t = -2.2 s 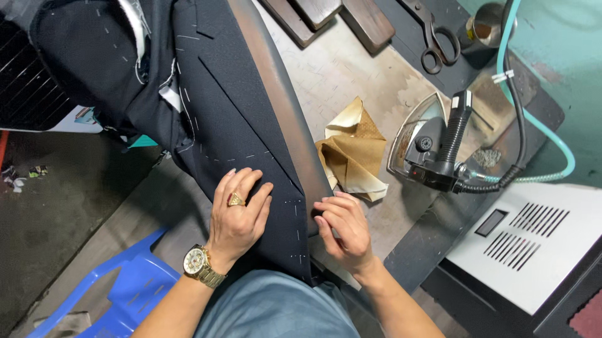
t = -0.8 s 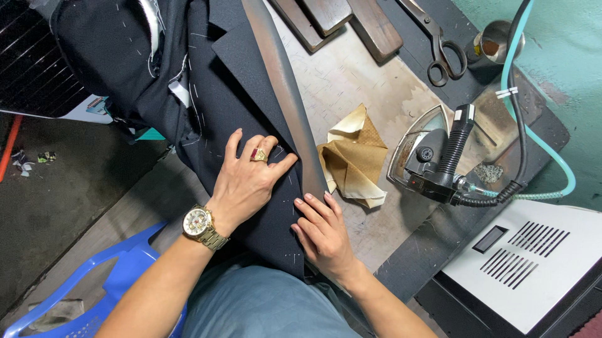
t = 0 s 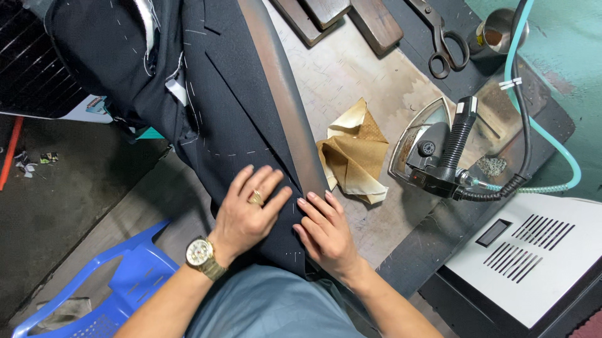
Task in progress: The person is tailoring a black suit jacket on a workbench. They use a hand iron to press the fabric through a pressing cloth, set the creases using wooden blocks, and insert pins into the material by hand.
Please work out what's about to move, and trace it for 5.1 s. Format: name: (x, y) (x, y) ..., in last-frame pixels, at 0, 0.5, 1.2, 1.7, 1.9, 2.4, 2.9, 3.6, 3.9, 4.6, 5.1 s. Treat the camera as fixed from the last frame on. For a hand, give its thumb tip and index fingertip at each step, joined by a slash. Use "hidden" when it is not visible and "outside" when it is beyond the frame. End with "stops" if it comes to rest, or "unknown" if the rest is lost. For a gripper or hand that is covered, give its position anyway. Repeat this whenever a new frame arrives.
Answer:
black suit jacket: (196, 105) (196, 105) (196, 105) (201, 93) (211, 87) (215, 84) (209, 73) (201, 74) stops
left hand: (282, 200)/(289, 188) (279, 188)/(291, 174) (279, 186)/(290, 171) (286, 202)/(291, 194) (272, 168)/(278, 162) (250, 138)/(263, 135) (249, 148)/(264, 144) (274, 7)/(283, 0) outside outside (163, 25)/(176, 28)
right hand: (293, 224)/(299, 219) (286, 215)/(293, 207) (287, 216)/(292, 206) (336, 219)/(339, 216) (321, 234)/(322, 230) (277, 219)/(282, 215) (290, 218)/(299, 218) (276, 203)/(284, 202) (292, 221)/(291, 223) (299, 215)/(297, 216) (304, 183)/(314, 184)

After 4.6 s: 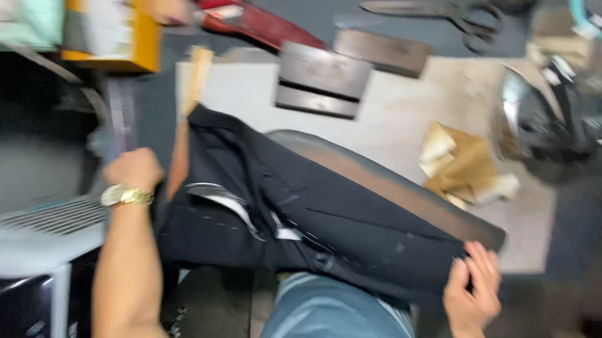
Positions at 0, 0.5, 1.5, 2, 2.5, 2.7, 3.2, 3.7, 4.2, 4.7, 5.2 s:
thin metal rod: hidden hidden (404, 246) (420, 246) (430, 251) (433, 253) (435, 247) (436, 245) (442, 239) (439, 238) (438, 242)
left hand: (159, 178)/(154, 173) (269, 214)/(275, 206) (398, 263)/(401, 252) (408, 267)/(412, 256) (417, 273)/(423, 261) (416, 275)/(423, 263) (424, 270)/(429, 254) (415, 256)/(426, 251) (415, 251)/(428, 247) (403, 250)/(424, 243) (410, 250)/(422, 244)
right hand: (468, 261)/(467, 263) (463, 241)/(471, 236) (453, 299)/(451, 288) (446, 289)/(445, 278) (466, 291)/(468, 283) (465, 295)/(466, 288) (468, 292)/(469, 285) (473, 279)/(473, 271) (463, 269)/(464, 255) (522, 144)/(549, 132) (480, 185)/(483, 181)

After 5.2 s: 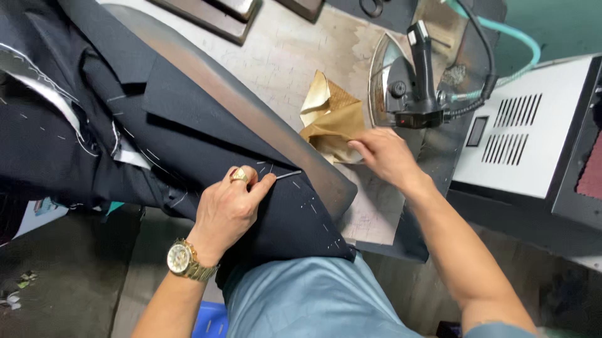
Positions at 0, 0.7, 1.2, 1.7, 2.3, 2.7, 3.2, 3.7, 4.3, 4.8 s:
steam iron with black handle: (406, 84) (406, 84) (406, 84) (406, 84) (406, 84) (406, 84) (406, 82) (419, 142) (339, 197) (368, 194)
scorched tan pressing cloth: (333, 120) (389, 170) (371, 186) (388, 177) (322, 212) (318, 215) stops
thin metal rod: (287, 175) (290, 171) (287, 171) (288, 171) (290, 172) (283, 173) (283, 173) (283, 174) (273, 164) (271, 165)
right hand: (352, 144)/(356, 143) (490, 149)/(469, 175) (374, 165)/(376, 161) (424, 163)/(413, 171) (309, 223)/(309, 214) (294, 219)/(295, 194) (406, 105)/(415, 94) (436, 113)/(447, 138) (338, 215)/(357, 196) (370, 198)/(388, 185)

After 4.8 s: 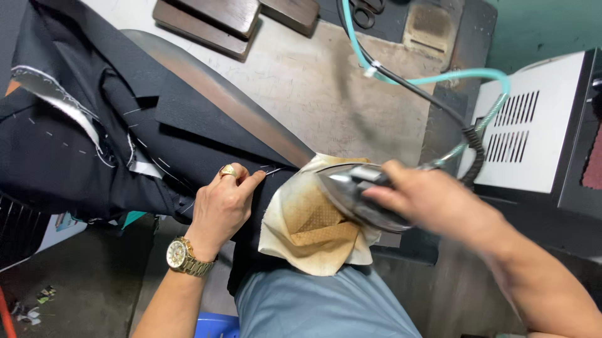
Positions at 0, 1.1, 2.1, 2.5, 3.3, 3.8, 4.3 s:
steam iron with black handle: (365, 193) (419, 114) stops
scorched tan pressing cloth: (315, 218) (315, 218) (315, 218) (332, 213) (382, 177) stops
thin metal rod: (272, 172) (270, 176) (253, 189) (293, 236) (259, 133) (323, 47) (323, 47)
dark wooden block: (214, 13) (213, 6) (349, 188) (380, 175) hidden hidden hidden
left hand: (247, 178)/(261, 177) (249, 184)/(261, 174) (233, 207)/(244, 193) (289, 238)/(288, 224) (250, 145)/(260, 137) (230, 107)/(223, 87) (186, 110)/(183, 94)
right hand: (367, 196)/(384, 184) (231, 38)/(241, 20) (348, 221)/(347, 199) (368, 194)/(371, 181) (332, 211)/(335, 205) (313, 228)/(318, 218) (355, 213)/(357, 210)

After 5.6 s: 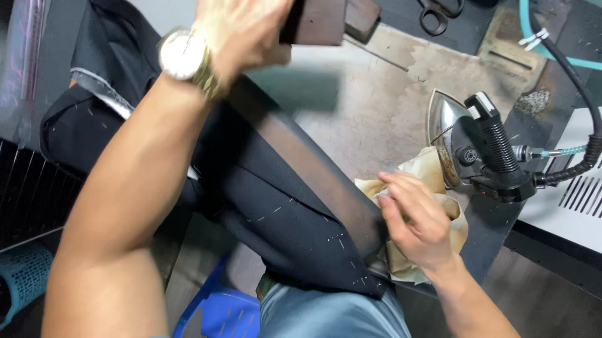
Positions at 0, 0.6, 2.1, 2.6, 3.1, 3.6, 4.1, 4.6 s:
steam iron with black handle: (478, 150) (478, 150) (339, 205) (313, 210) (362, 208) (440, 194) (435, 199) (429, 200)
scorched tan pressing cloth: (421, 211) (416, 206) (414, 267) stops
dark wooden block: (303, 21) (224, 118) (224, 118) (224, 118) (232, 115) (286, 195) (284, 193) (257, 161)
left hand: (276, 54)/(279, 17) (296, 198)/(284, 180) (345, 287)/(353, 264) (341, 287)/(349, 269) (242, 152)/(219, 102) (288, 224)/(302, 187) (286, 220)/(301, 189) (350, 281)/(356, 265)
right hand: (381, 200)/(387, 189) (384, 236)/(386, 230) (345, 217)/(342, 183) (304, 220)/(330, 196) (359, 221)/(363, 192) (455, 200)/(457, 175) (447, 206)/(447, 184) (446, 210)/(448, 187)

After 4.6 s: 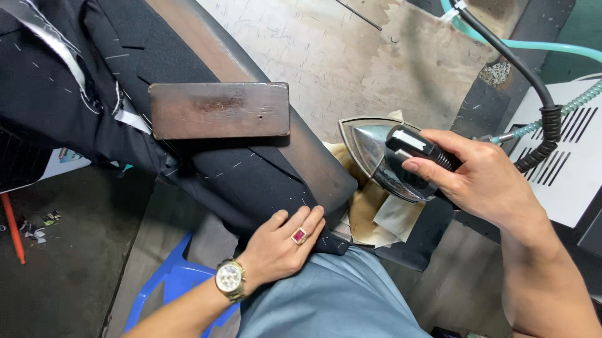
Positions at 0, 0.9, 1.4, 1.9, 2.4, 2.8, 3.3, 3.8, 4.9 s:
steam iron with black handle: (397, 158) (314, 162) (306, 164) (308, 169) (386, 96) (386, 54) (399, 63) stops
dark wooden block: (220, 111) (220, 111) (220, 111) (220, 111) (220, 111) (220, 111) (220, 111) (247, 112) (278, 132)
left hand: (315, 234)/(322, 221) (318, 237)/(321, 220) (315, 240)/(321, 221) (316, 240)/(323, 222) (318, 234)/(320, 222) (316, 234)/(321, 220) (316, 235)/(320, 222) (246, 143)/(256, 100) (266, 161)/(293, 138)
right hand: (412, 165)/(415, 144) (319, 185)/(335, 163) (303, 185)/(321, 157) (295, 185)/(328, 166) (383, 79)/(389, 69) (393, 62)/(392, 46) (322, 214)/(310, 197) (305, 216)/(307, 207) (304, 214)/(304, 205)

